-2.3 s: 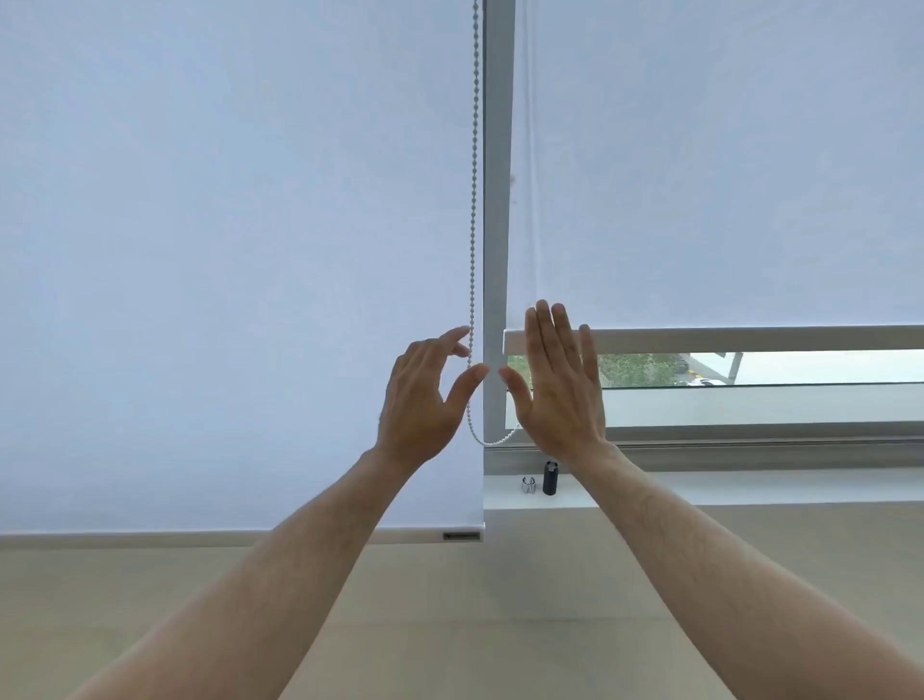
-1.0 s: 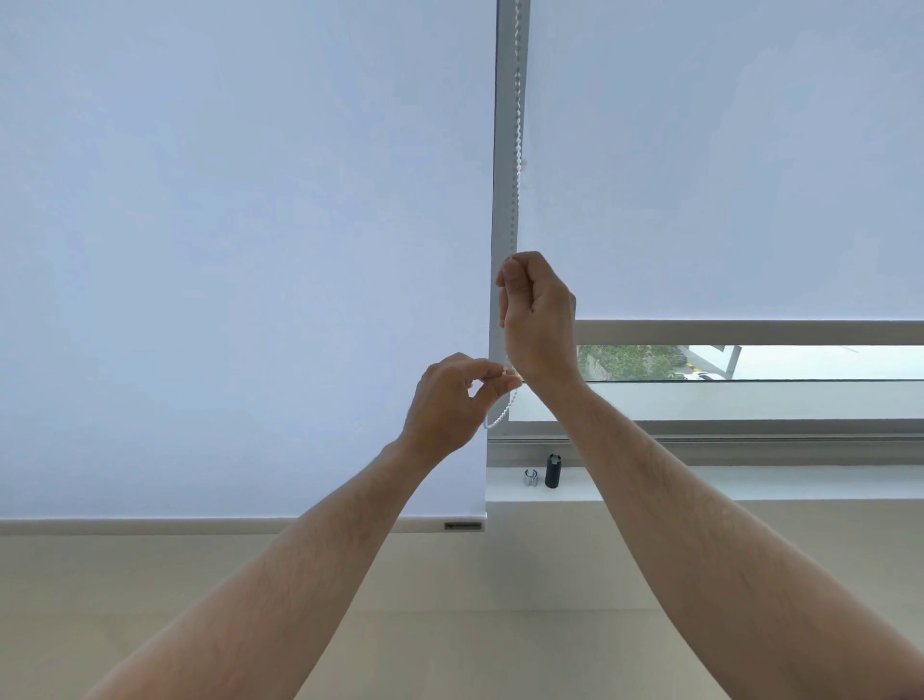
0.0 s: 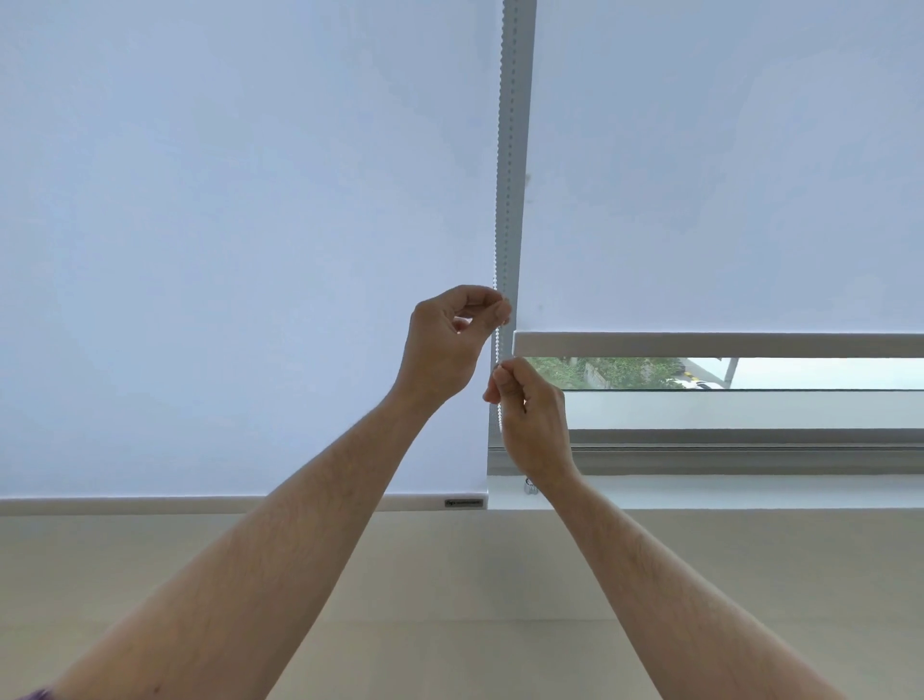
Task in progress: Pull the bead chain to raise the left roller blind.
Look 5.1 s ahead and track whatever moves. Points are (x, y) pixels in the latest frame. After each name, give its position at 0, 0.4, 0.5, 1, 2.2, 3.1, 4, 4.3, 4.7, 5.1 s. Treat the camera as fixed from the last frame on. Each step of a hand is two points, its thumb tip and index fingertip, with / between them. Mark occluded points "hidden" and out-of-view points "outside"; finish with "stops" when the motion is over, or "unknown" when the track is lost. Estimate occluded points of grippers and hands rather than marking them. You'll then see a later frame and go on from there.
white bead chain: (501, 260) (504, 255) (507, 241) (517, 213) (505, 196) (507, 206) (495, 181) (499, 140) (505, 164) (513, 135)
white roller blind: (247, 254) (247, 242) (240, 237) (226, 209) (218, 153) (218, 127) (184, 68) (185, 48) (189, 3) outside
left hand: (503, 304)/(505, 304) (494, 314)/(499, 313) (495, 318)/(500, 317) (506, 382)/(508, 384) (508, 265)/(511, 280) (477, 241)/(497, 254) (497, 286)/(496, 297) (507, 315)/(505, 328) (472, 224)/(493, 231) (524, 183)/(525, 209)
right hand: (501, 371)/(490, 391) (529, 289)/(504, 291) (520, 252)/(495, 259) (510, 241)/(499, 266) (532, 228)/(498, 252) (509, 261)/(494, 287) (521, 161)/(488, 185) (508, 159)/(488, 183) (509, 219)/(494, 249) (501, 288)/(488, 319)

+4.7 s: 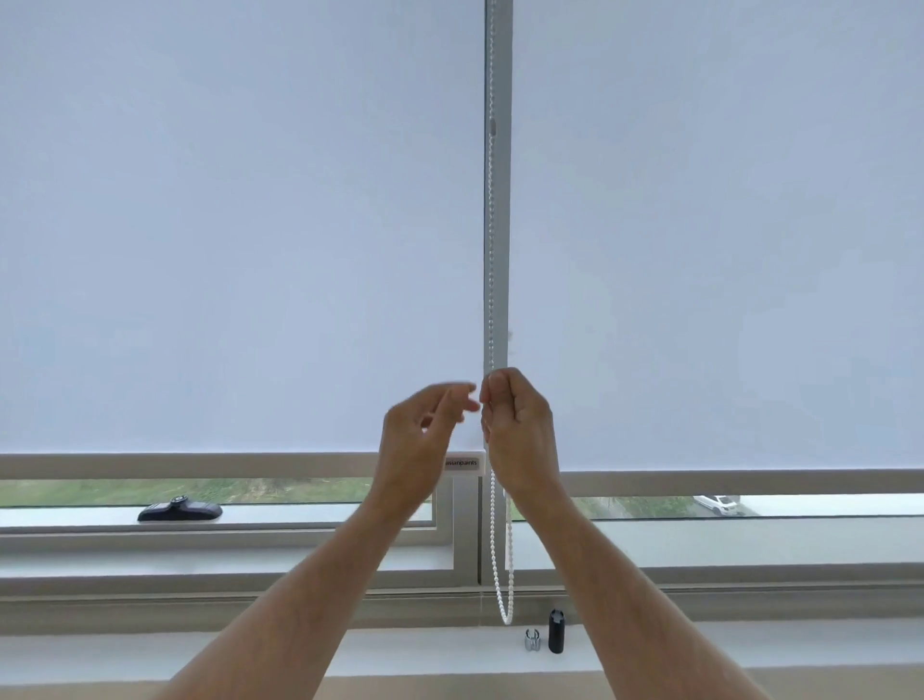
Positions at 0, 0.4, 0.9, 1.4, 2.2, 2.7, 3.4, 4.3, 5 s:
white bead chain: (489, 332) (495, 310) (495, 313) (494, 306) (486, 289) (494, 254) (493, 229) (474, 186) (510, 176)
white roller blind: (243, 237) (243, 211) (235, 193) (231, 179) (218, 124) (188, 62) outside outside outside
left hand: (462, 385)/(481, 388) (507, 349)/(508, 370) (510, 400)/(511, 416) (515, 458)/(511, 480) (487, 319)/(499, 332) (496, 377)/(508, 382) (446, 292)/(468, 316) (475, 258)/(481, 265) (500, 344)/(503, 355)
right hand: (495, 376)/(482, 405) (491, 435)/(479, 468) (522, 340)/(492, 352) (494, 322)/(482, 355) (477, 412)/(460, 444) (511, 263)/(481, 287) (501, 284)/(484, 316) (529, 293)/(481, 309) (501, 206)/(481, 230)

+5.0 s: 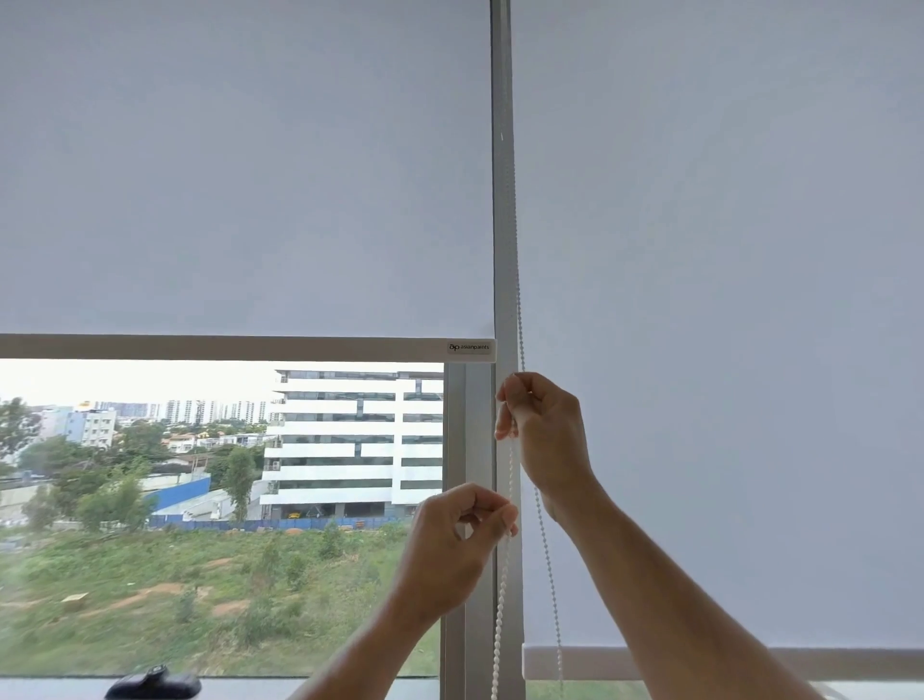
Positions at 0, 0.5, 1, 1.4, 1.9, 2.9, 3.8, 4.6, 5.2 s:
white bead chain: (517, 361) (520, 378) (498, 363) (494, 353) (503, 335) (500, 317) (512, 307) (498, 272) (503, 296)
white roller blind: (245, 179) (268, 172) (262, 152) (257, 138) (254, 125) (248, 70) (262, 53) outside outside
left hand: (513, 508)/(517, 521) (491, 390)/(502, 394) (493, 411)/(501, 423) (493, 451)/(500, 471) (486, 466)/(497, 482) (508, 352)/(519, 365) (503, 418)/(529, 432) (507, 289)/(521, 316) (512, 359)/(521, 389)
right hand: (510, 382)/(494, 404) (509, 461)/(494, 483) (505, 494)/(477, 518) (501, 371)/(480, 400) (501, 348)/(479, 385) (551, 408)/(502, 447) (521, 303)/(499, 331) (498, 377)/(482, 412) (503, 240)/(482, 265)

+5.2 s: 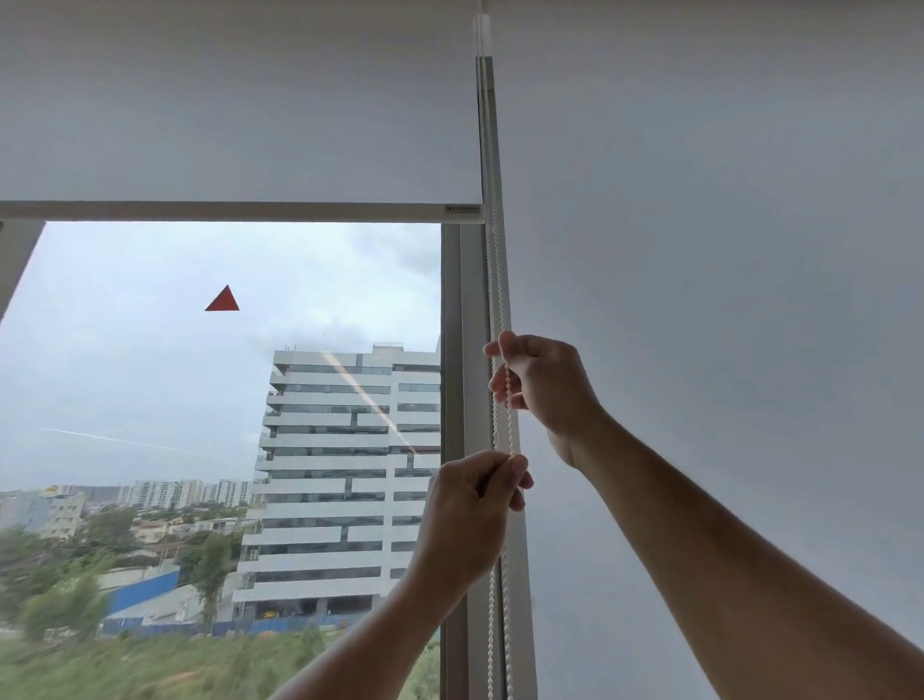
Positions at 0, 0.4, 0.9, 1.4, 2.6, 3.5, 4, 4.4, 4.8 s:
white bead chain: (505, 390) (497, 372) (494, 366) (494, 347) (497, 335) (514, 333) (503, 315) (492, 300) (497, 296)
white roller blind: (238, 110) (240, 95) (243, 75) (227, 52) outside outside outside outside outside
left hand: (517, 458)/(529, 491) (457, 440)/(499, 480) (497, 325)/(515, 357) (510, 370)/(523, 413) (483, 296)/(501, 333) (535, 396)/(536, 422) (505, 394)/(519, 427) (491, 296)/(500, 342) (507, 323)/(511, 346)
right hand: (502, 334)/(483, 358) (500, 380)/(483, 409) (486, 433)/(473, 470) (544, 376)/(502, 426) (500, 377)/(480, 417) (522, 287)/(495, 314) (504, 315)/(478, 332) (490, 367)/(464, 398) (491, 395)/(465, 425)

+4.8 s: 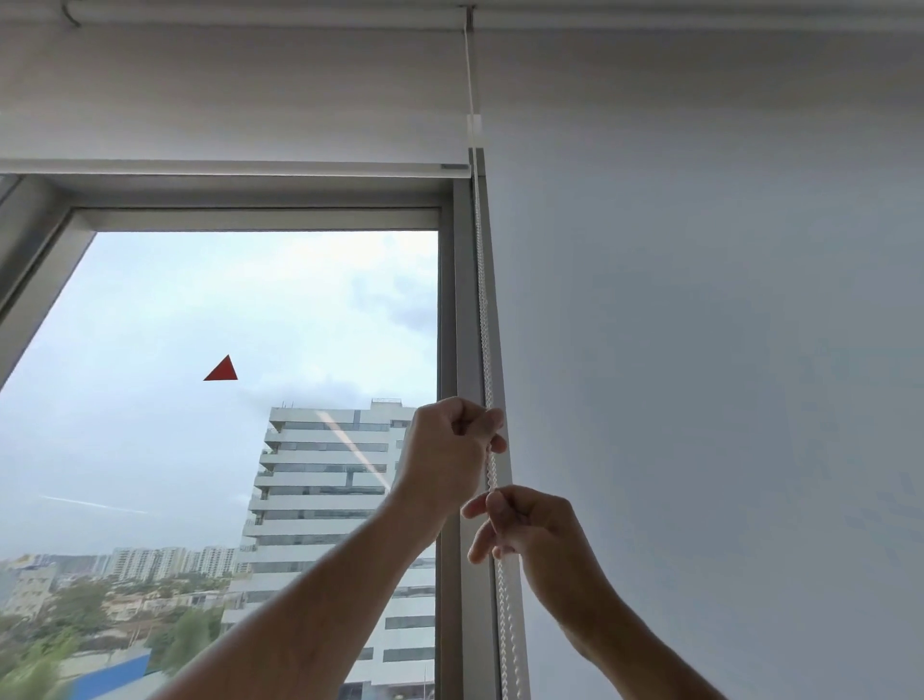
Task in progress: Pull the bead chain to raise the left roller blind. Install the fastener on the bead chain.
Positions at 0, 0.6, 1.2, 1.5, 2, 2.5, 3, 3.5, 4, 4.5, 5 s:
white bead chain: (488, 382) (485, 378) (481, 392) (482, 406) (494, 515) outside outside outside outside outside outside
white roller blind: (235, 98) (202, 91) (190, 79) (205, 87) hidden hidden hidden hidden hidden hidden hidden
left hand: (498, 408)/(502, 432) (503, 462)/(505, 491) (503, 530)/(501, 558) (498, 526)/(502, 548) (508, 609)/(514, 608) outside outside outside outside outside outside
right hand: (484, 483)/(457, 516) (485, 396)/(466, 413) (484, 452)/(466, 480) (477, 455)/(461, 468) (498, 512)/(483, 536) outside outside outside outside outside outside

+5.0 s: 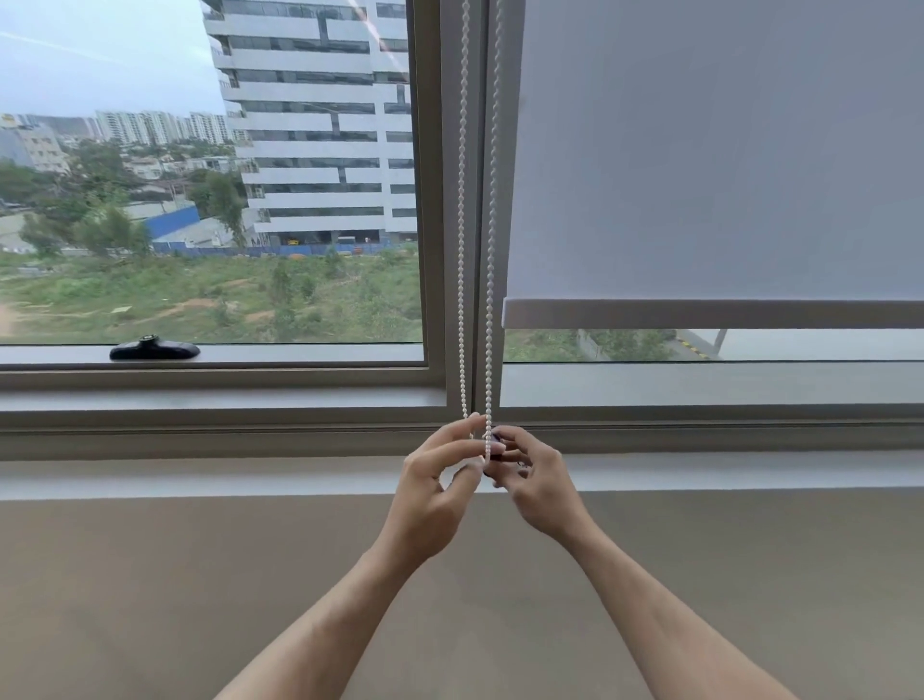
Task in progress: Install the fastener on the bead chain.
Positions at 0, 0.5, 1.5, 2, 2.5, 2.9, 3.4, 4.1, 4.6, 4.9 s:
white bead chain: (476, 253) (481, 254) (493, 265) (478, 260) (489, 266) (481, 275) (485, 274) (486, 264) (502, 260) (507, 262)
black chain weight: (495, 447) (464, 468) (426, 462) (429, 455) (422, 444) (424, 434) (428, 418) (432, 417) (429, 429) (425, 438)
small clear fastener clip: (521, 463) (521, 463) (521, 463) (521, 463) (521, 463) (521, 463) (521, 458) (475, 398) (449, 390) (439, 416)
left hand: (473, 464)/(499, 450) (482, 463)/(493, 444) (478, 459)/(470, 412) (476, 461)/(466, 410) (474, 451)/(464, 406) (470, 454)/(462, 414) (474, 457)/(467, 416) (483, 450)/(475, 408) (482, 448)/(475, 406) (483, 453)/(482, 412)
right hand: (486, 465)/(482, 442) (475, 467)/(464, 435) (445, 456)/(443, 423) (450, 456)/(447, 431) (502, 462)/(506, 445) (526, 471)/(539, 454) (528, 469)/(523, 461) (479, 413)/(489, 401) (469, 403)/(470, 387) (458, 432)/(470, 405)

